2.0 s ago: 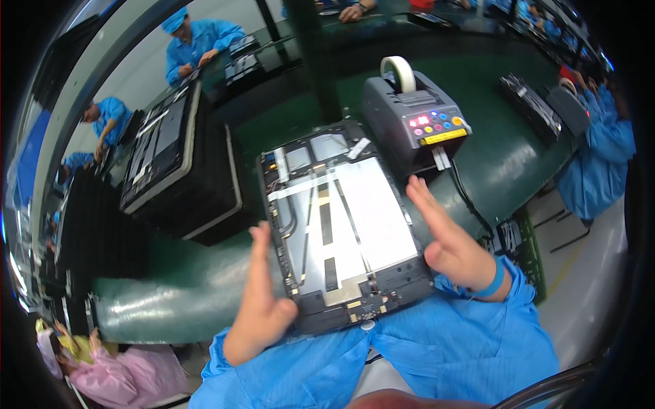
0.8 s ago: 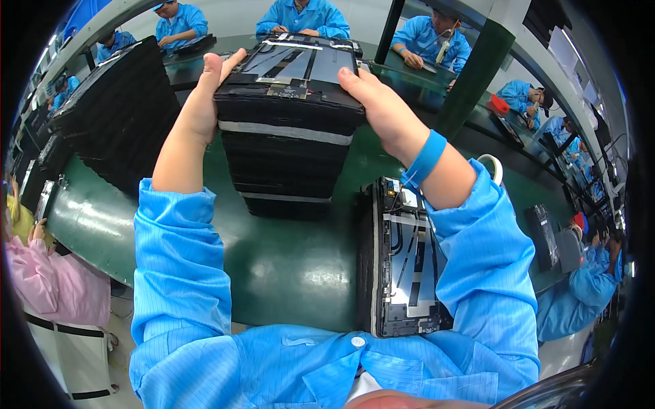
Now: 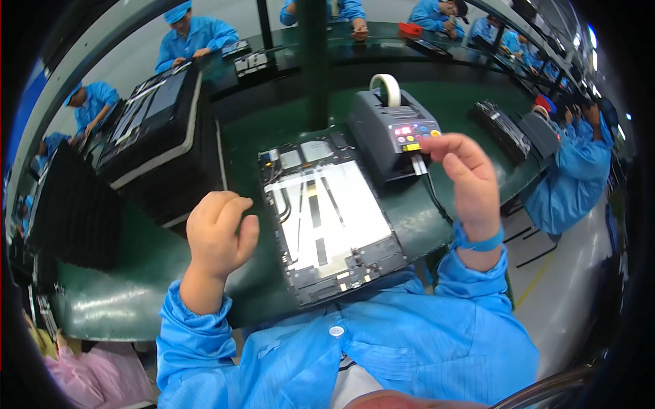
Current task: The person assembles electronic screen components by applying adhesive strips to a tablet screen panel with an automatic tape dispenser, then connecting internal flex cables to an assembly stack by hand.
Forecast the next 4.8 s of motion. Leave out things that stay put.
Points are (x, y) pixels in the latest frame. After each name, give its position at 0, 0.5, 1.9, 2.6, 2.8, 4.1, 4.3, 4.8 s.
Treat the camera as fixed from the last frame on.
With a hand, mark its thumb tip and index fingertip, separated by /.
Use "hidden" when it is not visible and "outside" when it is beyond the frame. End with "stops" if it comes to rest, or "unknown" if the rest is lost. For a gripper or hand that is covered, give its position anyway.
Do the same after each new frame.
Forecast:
tablet screen panels with silver backing: (152, 115) (154, 110) (89, 160) (78, 175) stops
tall stack of black panels with foam dividers: (179, 164) (178, 163) (117, 199) (111, 204) stops
long white adhesive strip: hidden hidden hidden hidden hidden (427, 191) (367, 234) (356, 230)
left hand: (252, 218)/(247, 207) (242, 181)/(235, 169) (163, 211)/(164, 192) (184, 202)/(188, 188) (218, 197)/(222, 180) (307, 216)/(306, 193) (356, 264)/(351, 225) (342, 249)/(333, 229)
right hand: (442, 161)/(428, 146) (408, 201)/(404, 198) (409, 201)/(409, 203) (442, 186)/(441, 183) (439, 174)/(438, 168) (430, 201)/(426, 212) (368, 246)/(373, 236) (362, 231)/(360, 215)

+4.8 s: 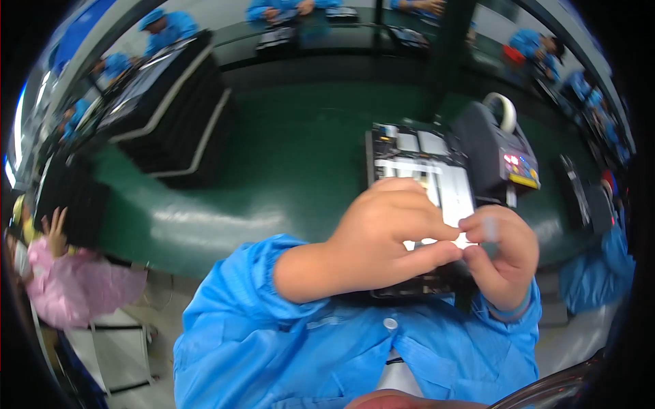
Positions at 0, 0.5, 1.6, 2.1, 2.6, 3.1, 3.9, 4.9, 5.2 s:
long white adhesive strip: (462, 239) (407, 164) stops
short white adhesive strip: hidden (410, 131) (382, 123) (385, 160) (388, 153) (398, 145) (398, 143) (403, 139) (398, 141)
short white adhesive strip: (490, 229) (431, 120) (392, 106) (377, 133) (398, 123) (401, 122) (397, 122) (399, 120) (398, 125)
left hand: (447, 254)/(447, 231) (373, 172)/(375, 156) (383, 184)/(384, 154) stops
right hand: (468, 243)/(474, 228) (421, 169)/(424, 144) (398, 145)/(395, 128) (391, 152)/(390, 141) (394, 146)/(395, 144) (396, 137)/(406, 142) (398, 132)/(401, 139) (399, 131)/(404, 140) (396, 139)/(404, 142)

